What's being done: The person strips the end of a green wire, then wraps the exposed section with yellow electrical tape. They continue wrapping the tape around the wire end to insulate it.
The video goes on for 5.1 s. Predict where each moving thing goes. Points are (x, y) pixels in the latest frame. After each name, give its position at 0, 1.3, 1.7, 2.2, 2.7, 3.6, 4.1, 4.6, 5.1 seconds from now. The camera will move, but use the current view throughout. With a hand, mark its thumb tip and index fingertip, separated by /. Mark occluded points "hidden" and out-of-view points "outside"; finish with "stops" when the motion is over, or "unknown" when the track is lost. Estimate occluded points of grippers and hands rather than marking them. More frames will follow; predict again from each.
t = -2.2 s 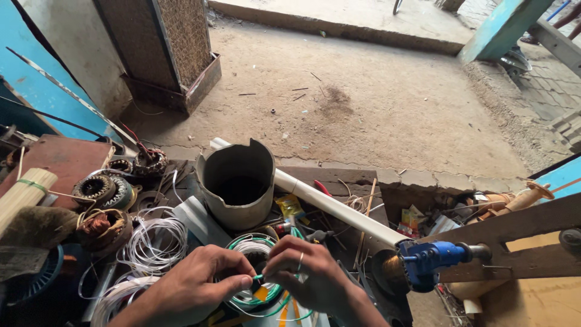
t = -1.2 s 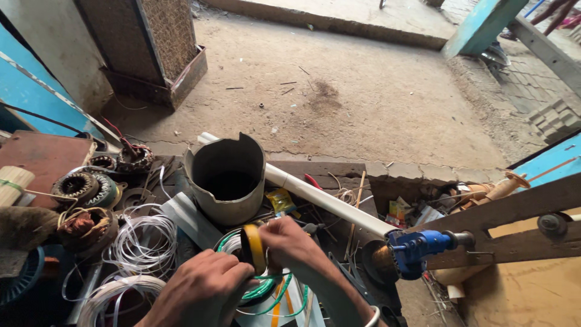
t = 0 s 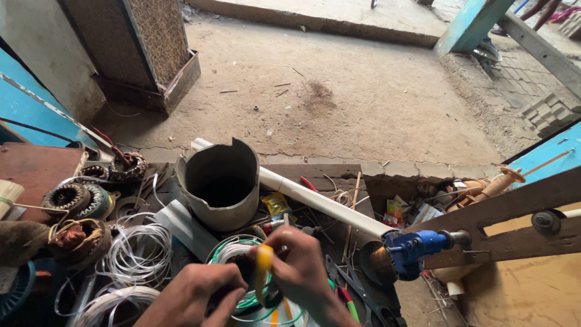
green wire: (254, 291) (248, 289) (260, 285) (252, 287) (252, 272) (242, 286) (257, 285) (245, 291) (241, 259)
yellow electrical tape strip: (263, 263) (249, 313) (271, 275) (243, 305) (253, 321) (245, 302) (244, 233) (253, 306) (257, 273)
left hand: (240, 297)/(238, 289) (238, 288)/(238, 285) (239, 301)/(241, 284) (237, 298)/(246, 301) (235, 275)/(240, 269) (239, 286)/(246, 292) (242, 303)/(237, 286) (237, 301)/(239, 302) (225, 266)/(226, 265)
right hand: (257, 255)/(263, 256) (250, 294)/(254, 284) (252, 266)/(249, 267) (261, 291)/(253, 263) (257, 318)/(257, 315) (250, 295)/(246, 286) (250, 272)/(265, 272) (261, 296)/(256, 280) outside/(272, 305)

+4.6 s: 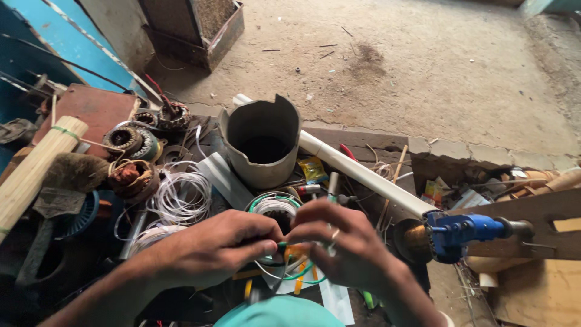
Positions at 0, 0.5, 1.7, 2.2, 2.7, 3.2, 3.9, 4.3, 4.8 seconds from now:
green wire: (282, 244) (280, 214) (295, 236) (281, 241) (294, 252) (293, 263) (290, 252) (299, 241) (288, 251)
yellow electrical tape strip: (289, 259) (295, 229) (271, 202) (294, 275) (284, 223) (301, 235) (294, 278) (326, 239) (287, 260)
left hand: (273, 252)/(275, 253) (265, 218)/(265, 217) (281, 245)/(284, 234) (275, 248)/(281, 252) (283, 263)/(282, 244) (282, 268)/(280, 259) (279, 254)/(282, 255) (282, 248)/(281, 242) (272, 259)/(276, 251)
right hand: (297, 251)/(294, 235) (299, 281)/(310, 261) (281, 221)/(289, 229) (286, 249)/(293, 233) (281, 227)/(284, 235) (302, 218)/(280, 201) (301, 255)/(295, 248) (318, 219)/(308, 208) (290, 236)/(288, 228)

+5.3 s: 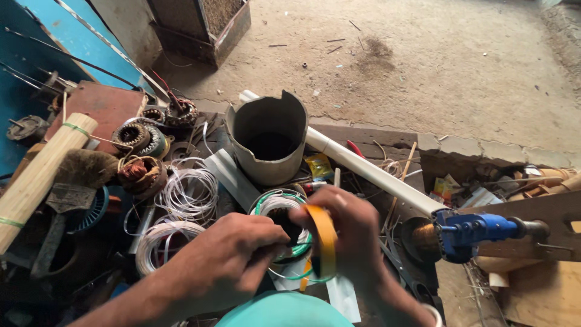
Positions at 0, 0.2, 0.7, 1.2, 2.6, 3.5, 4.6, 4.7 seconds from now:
green wire: (298, 245) (298, 251) (291, 259) (291, 251) (291, 253) (292, 252) (293, 263) (298, 252)
yellow electrical tape strip: (322, 234) (309, 234) (298, 294) (305, 231) (311, 290) (288, 297) (317, 283) (319, 243)
left hand: (280, 262)/(285, 253) (274, 269)/(281, 250) (273, 266)/(276, 269) (276, 262)/(277, 253) (277, 251)/(284, 247) (276, 253)/(280, 257) (282, 266)/(289, 256) (278, 271)/(285, 255)
right hand: (292, 225)/(297, 217) (284, 237)/(283, 239) (307, 242)/(294, 215) (293, 222)/(294, 219) (299, 270)/(304, 251) (300, 272)/(298, 268) (298, 261)/(307, 246) (299, 228)/(302, 222)

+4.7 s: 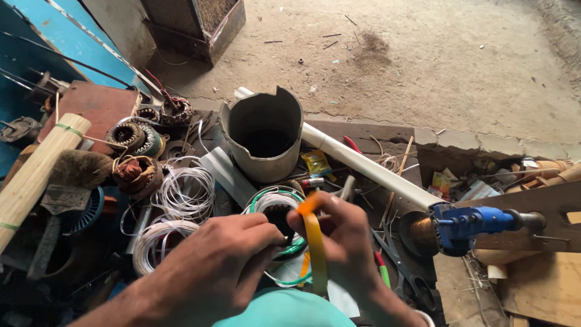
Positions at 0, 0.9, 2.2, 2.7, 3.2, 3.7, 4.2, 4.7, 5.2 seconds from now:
green wire: (292, 247) (287, 246) (291, 249) (295, 264) (293, 249) (293, 265) (294, 256) stops
yellow electrical tape strip: (314, 238) (293, 283) (298, 229) (292, 292) (320, 227) (297, 291) (327, 210) (325, 269) (290, 214)
left hand: (273, 266)/(279, 250) (279, 255)/(288, 261) (276, 267)/(275, 246) (277, 275)/(277, 278) (278, 264)/(272, 251) (278, 273)/(280, 280) (277, 271)/(270, 258) (281, 261)/(288, 274) (281, 270)/(284, 239)
right hand: (294, 224)/(297, 217) (295, 263)/(291, 244) (281, 224)/(290, 240) (307, 225)/(294, 192) (298, 222)/(298, 204) (311, 222)/(298, 194) (289, 221)/(292, 222) (307, 259)/(306, 219) (283, 238)/(305, 247)

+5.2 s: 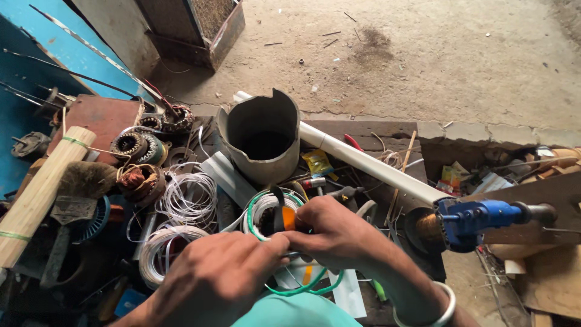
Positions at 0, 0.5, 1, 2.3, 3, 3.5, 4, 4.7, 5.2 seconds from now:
green wire: (294, 254) (287, 266) (293, 271) (320, 240) (297, 258) (321, 252) (299, 274) (310, 267) (313, 267)
yellow electrical tape strip: (286, 214) (290, 261) (294, 292) (339, 282) (313, 219) (297, 275) (309, 223) (266, 234) (320, 289)
left hand: (276, 271)/(278, 241) (267, 270)/(280, 259) (277, 279)/(276, 263) (303, 276)/(304, 254) (298, 235)/(301, 241) (305, 286)/(300, 275) (307, 246)/(301, 256) (300, 238)/(292, 228) (301, 243)/(311, 201)
right hand: (280, 239)/(303, 247) (302, 256)/(297, 245) (302, 260)/(299, 251) (338, 226)/(324, 232) (319, 268)/(313, 250) (348, 247)/(337, 239) (317, 280)/(305, 252) (337, 263)/(323, 252) (343, 280)/(328, 261)

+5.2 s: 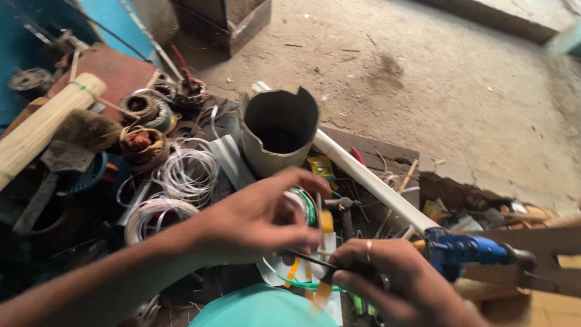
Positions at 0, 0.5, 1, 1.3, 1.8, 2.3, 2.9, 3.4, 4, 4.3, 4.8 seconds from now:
green wire: (320, 263) (318, 262) (328, 260) (333, 261) (318, 264) (336, 253) (315, 267) (329, 257) (315, 260) (322, 259) (338, 259)
yellow electrical tape strip: (324, 286) (314, 183) (327, 289) (355, 294) (321, 203) (351, 261) (314, 250) (359, 276) (324, 205) (321, 227) (331, 231)
left hand: (325, 236)/(335, 199) (322, 214)/(316, 214) (311, 249)/(313, 184) (316, 255)/(329, 240) (326, 237)/(316, 244) (316, 269)/(321, 254) (331, 244)/(314, 259) (306, 265)/(324, 232) (317, 234)/(311, 236) (312, 228)/(319, 203) (320, 252)/(319, 241)
right hand: (348, 282)/(336, 261) (350, 272)/(336, 259) (345, 273)/(337, 266) (360, 253)/(353, 245) (336, 272)/(331, 251) (361, 250)/(352, 243) (340, 276)/(329, 251) (363, 266)/(356, 250) (329, 274)/(329, 254) (340, 270)/(335, 252) (359, 257)/(348, 255)

